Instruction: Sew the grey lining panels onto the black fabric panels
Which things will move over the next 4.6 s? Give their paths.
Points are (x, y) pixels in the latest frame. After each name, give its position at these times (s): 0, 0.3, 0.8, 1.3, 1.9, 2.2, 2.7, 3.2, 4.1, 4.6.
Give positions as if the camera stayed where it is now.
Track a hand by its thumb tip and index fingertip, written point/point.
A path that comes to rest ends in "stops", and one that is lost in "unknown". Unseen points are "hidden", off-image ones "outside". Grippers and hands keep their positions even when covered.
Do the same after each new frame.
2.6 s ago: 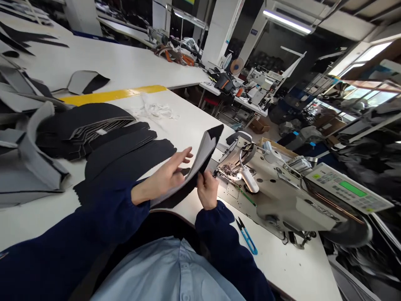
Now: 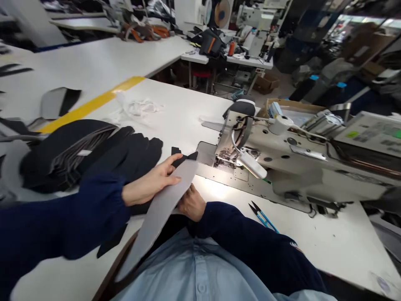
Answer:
grey and black sewn panel: (161, 209) (173, 205) (176, 206) (182, 206) (186, 208) (189, 207) (194, 199) (202, 178) (207, 167) (207, 154)
black fabric strip: (142, 208) (192, 162) (189, 181) (197, 177) (198, 176) (193, 182) (202, 167) (211, 153) (218, 142) (218, 135)
left hand: (181, 177)/(183, 157) (195, 176)/(197, 168) (199, 169)/(204, 165) (208, 170)/(214, 168) (210, 172)/(216, 168) (194, 183)/(209, 184) (188, 204)/(205, 201) (196, 185)/(208, 185) (202, 172)/(209, 175) (208, 168)/(208, 171)
right hand: (176, 200)/(172, 193) (190, 201)/(190, 197) (187, 208)/(189, 202) (193, 210)/(193, 203) (197, 210)/(197, 205) (196, 214)/(198, 217) (192, 221)/(192, 220) (198, 200)/(198, 200) (205, 183)/(203, 184) (207, 180)/(205, 178)

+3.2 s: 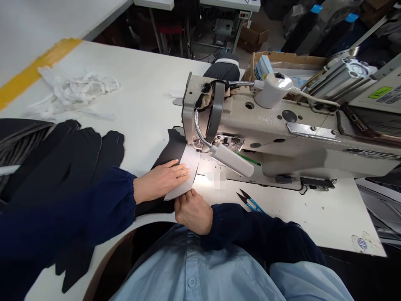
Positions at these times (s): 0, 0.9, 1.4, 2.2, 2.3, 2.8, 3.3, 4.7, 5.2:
grey and black sewn panel: (185, 169) (188, 154) (186, 139) (175, 106) (175, 101) (166, 109) (167, 115) hidden hidden
black fabric strip: (168, 156) (173, 141) (172, 127) (165, 122) (165, 119) (161, 124) (176, 144) hidden hidden
left hand: (173, 184)/(188, 181) (179, 168)/(188, 169) (186, 161)/(187, 163) (193, 158)/(192, 161) (191, 159)/(191, 161) (192, 153)/(191, 153) (184, 133)/(191, 121) unknown
right hand: (178, 202)/(179, 201) (184, 180)/(183, 179) (186, 175)/(185, 173) (183, 175)/(182, 174) (184, 173)/(182, 171) (188, 169)/(184, 160) (190, 169)/(188, 163) (156, 214)/(134, 218) (161, 212)/(148, 209)

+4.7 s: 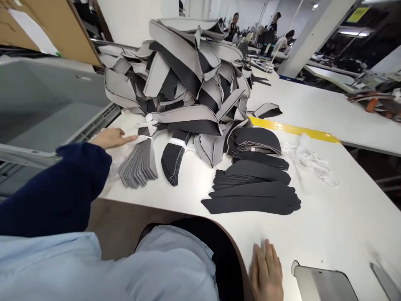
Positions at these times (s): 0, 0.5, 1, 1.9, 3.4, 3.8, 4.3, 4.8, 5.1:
bundle of long black fabric strips: (140, 157) (208, 158) (305, 160) (290, 244) (270, 229) (266, 217) (319, 270) (290, 248) (270, 231)
white cloth tie: (145, 134) (190, 145) (250, 161) (248, 201) (253, 209) (250, 209) outside hidden hidden
right hand: (253, 262)/(256, 245) (260, 271)/(260, 253) outside (316, 294)/(314, 284) (287, 268)/(302, 243) (283, 242)/(297, 223) outside outside outside

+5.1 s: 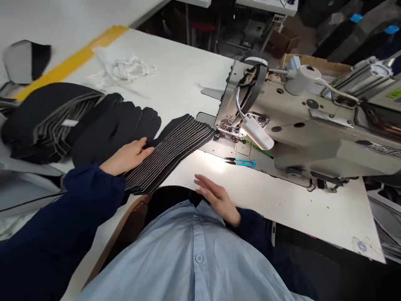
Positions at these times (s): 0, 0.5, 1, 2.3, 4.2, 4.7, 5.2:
bundle of long black fabric strips: (164, 155) (169, 161) (150, 163) (165, 178) (131, 159) stops
bundle of curved black panels: hidden hidden hidden hidden (31, 252) (58, 238) (91, 221)
white cloth tie: hidden hidden hidden hidden outside outside (25, 236)
left hand: (151, 149)/(146, 139) (161, 163)/(165, 152) (150, 163)/(152, 134) (159, 159)/(159, 156) outside unknown
right hand: (201, 191)/(195, 176) (167, 167)/(170, 160) (156, 166)/(153, 165) (173, 199)/(161, 178) (162, 181)/(152, 174) (150, 196)/(129, 197) (33, 242)/(87, 227)

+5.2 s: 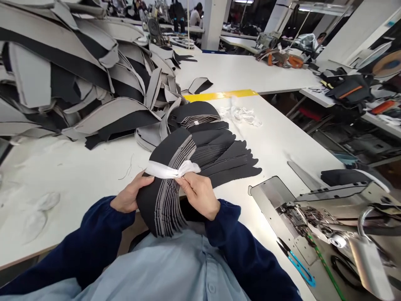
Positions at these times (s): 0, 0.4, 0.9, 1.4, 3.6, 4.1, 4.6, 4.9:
bundle of curved black panels: (165, 180) (169, 184) (176, 168) (221, 171) (204, 215) (228, 226) (246, 159) (214, 141)
white cloth tie: (174, 171) (186, 179) (175, 175) (202, 179) (217, 210) hidden hidden hidden
left hand: (159, 175)/(165, 162) (166, 176)/(165, 150) (161, 175)/(161, 139) (193, 182)/(193, 160) unknown
right hand: (178, 178)/(186, 190) (205, 175)/(210, 196) (210, 188)/(207, 182) (233, 171)/(233, 157) (220, 225)/(220, 215) (236, 247)/(239, 238) (226, 173)/(232, 164) (231, 141)/(225, 137)

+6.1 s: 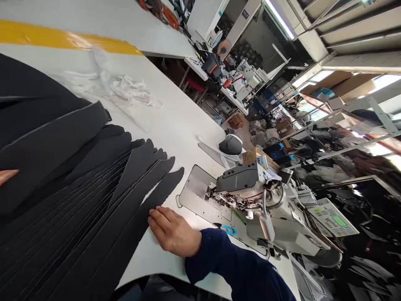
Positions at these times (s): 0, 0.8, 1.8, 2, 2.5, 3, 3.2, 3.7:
bundle of curved black panels: hidden outside (74, 147) stops
black fabric strip: (143, 219) (147, 238) (154, 245) (156, 239) (161, 252) (160, 253) (159, 253) (153, 260)
grey lining panel: hidden hidden outside (145, 164) (181, 202) (195, 200) (197, 199) (200, 201)
right hand: (153, 229)/(146, 221) (168, 226)/(152, 220) (164, 244)/(153, 231) (162, 243)/(159, 221) (175, 231)/(176, 216) (169, 241)/(176, 215) (171, 237)/(174, 215) (171, 230)/(169, 216)

